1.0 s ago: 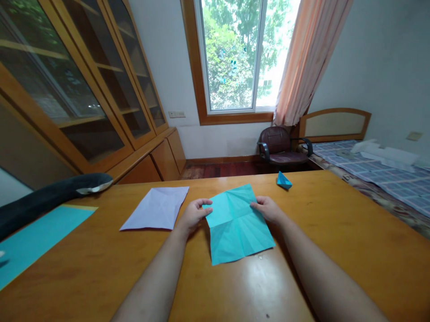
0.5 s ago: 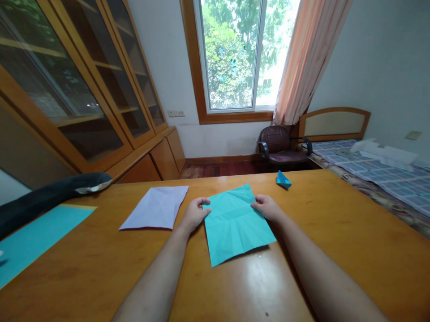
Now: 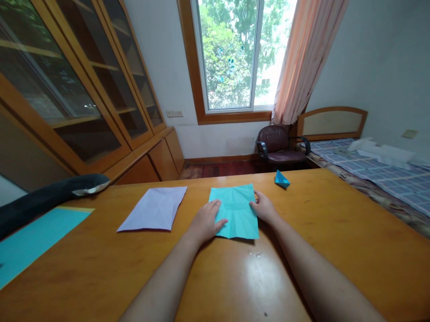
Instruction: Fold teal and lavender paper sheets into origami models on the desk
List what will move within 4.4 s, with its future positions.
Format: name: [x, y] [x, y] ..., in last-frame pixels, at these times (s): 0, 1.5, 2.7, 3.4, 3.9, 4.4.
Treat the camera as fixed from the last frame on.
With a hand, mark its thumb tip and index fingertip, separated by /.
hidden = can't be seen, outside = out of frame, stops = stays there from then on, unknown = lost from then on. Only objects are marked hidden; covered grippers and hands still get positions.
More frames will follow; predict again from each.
creased teal square paper: [234, 211] [231, 213] [229, 204] [229, 205] stops
left hand: [226, 220]/[222, 203] [220, 236]/[223, 212] [213, 216]/[212, 222] [211, 210]/[206, 220] [210, 210]/[213, 201] [209, 211]/[214, 207]
right hand: [251, 204]/[249, 192] [251, 209]/[241, 206] [259, 209]/[251, 211] [253, 206]/[248, 203] stops

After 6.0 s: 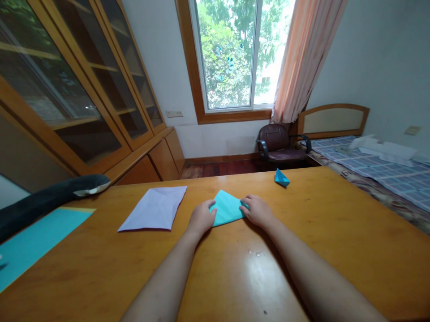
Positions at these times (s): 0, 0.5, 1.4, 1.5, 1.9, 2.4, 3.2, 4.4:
creased teal square paper: [226, 208] [236, 217] [240, 230] [240, 230] [241, 230] [241, 229] [236, 194] [219, 232]
left hand: [215, 209]/[215, 201] [219, 215]/[224, 214] [234, 204]/[234, 206] [235, 204]/[235, 206] [235, 207]/[236, 206] [236, 206]/[237, 206] [231, 197]/[231, 196] [216, 213]/[218, 205]
right hand: [241, 206]/[241, 205] [239, 206]/[238, 191] [237, 208]/[237, 204] [238, 206]/[239, 204] [239, 204]/[240, 205] [240, 204]/[239, 205] [245, 203]/[240, 209] [251, 209]/[254, 209]

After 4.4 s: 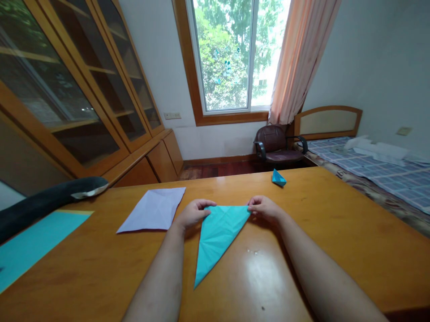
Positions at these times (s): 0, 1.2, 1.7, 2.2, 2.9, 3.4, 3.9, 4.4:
creased teal square paper: [217, 232] [218, 222] [218, 221] [219, 219] [219, 219] [219, 219] [221, 220] [232, 239]
left hand: [214, 213]/[216, 206] [213, 202]/[214, 198] [213, 201]/[211, 197] [213, 202]/[211, 197] [214, 201]/[211, 197] [214, 201]/[211, 198] [215, 203]/[212, 199] [222, 223]/[227, 215]
right hand: [248, 209]/[251, 209] [248, 203]/[251, 202] [248, 202]/[252, 200] [248, 199]/[253, 199] [249, 199]/[254, 196] [250, 196]/[255, 193] [253, 192]/[255, 190] [250, 196]/[252, 191]

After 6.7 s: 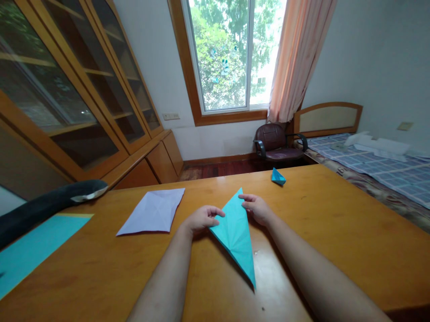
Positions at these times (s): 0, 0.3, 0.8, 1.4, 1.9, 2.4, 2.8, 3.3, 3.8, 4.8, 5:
creased teal square paper: [235, 231] [234, 233] [233, 236] [235, 233] [221, 212] [214, 205] [218, 207] [222, 190] [224, 203] [228, 202] [228, 202]
left hand: [222, 226]/[224, 217] [220, 231]/[227, 214] [226, 222]/[232, 207] [237, 201]/[238, 196] [215, 194]/[215, 186] [202, 195]/[198, 185] [198, 199]/[198, 194] [201, 203]/[199, 206] [200, 207]/[199, 207] [228, 204]/[226, 194] [231, 204]/[225, 194]
right hand: [241, 206]/[239, 197] [240, 211]/[236, 199] [239, 214]/[233, 201] [238, 213]/[234, 203] [238, 216]/[233, 208] [244, 206]/[243, 204] [247, 202]/[245, 194] [250, 193]/[248, 195] [254, 204]/[251, 205] [229, 221]/[226, 205] [230, 219]/[231, 203]

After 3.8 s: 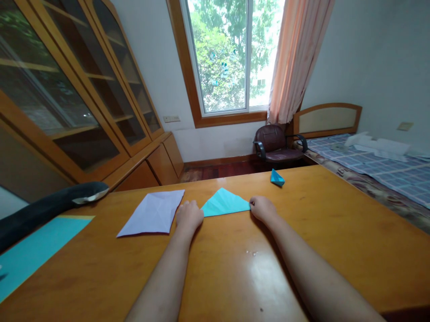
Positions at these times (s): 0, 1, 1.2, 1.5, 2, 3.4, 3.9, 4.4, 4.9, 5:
left hand: [200, 208]/[198, 208] [228, 206]/[225, 195] [230, 205]/[225, 195] [231, 207]/[224, 195] [226, 211]/[216, 196] unknown
right hand: [253, 205]/[251, 206] [228, 223]/[226, 206] [230, 220]/[231, 205] [236, 214]/[241, 200] [236, 214]/[242, 200] [259, 217]/[259, 216] [238, 214]/[236, 218] stops

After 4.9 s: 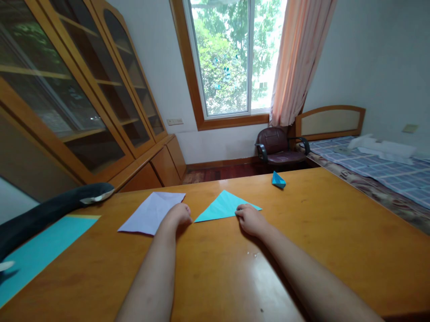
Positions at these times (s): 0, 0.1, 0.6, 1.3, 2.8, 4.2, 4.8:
left hand: [192, 219]/[189, 216] [192, 217]/[190, 216] [209, 213]/[208, 211] [212, 213]/[208, 202] [235, 226]/[238, 218] [211, 219]/[214, 224] [212, 211]/[214, 216]
right hand: [239, 216]/[236, 220] [240, 216]/[236, 220] [239, 214]/[237, 220] [239, 214]/[234, 218] [233, 223]/[227, 213] [246, 217]/[245, 223] [246, 209]/[248, 214]

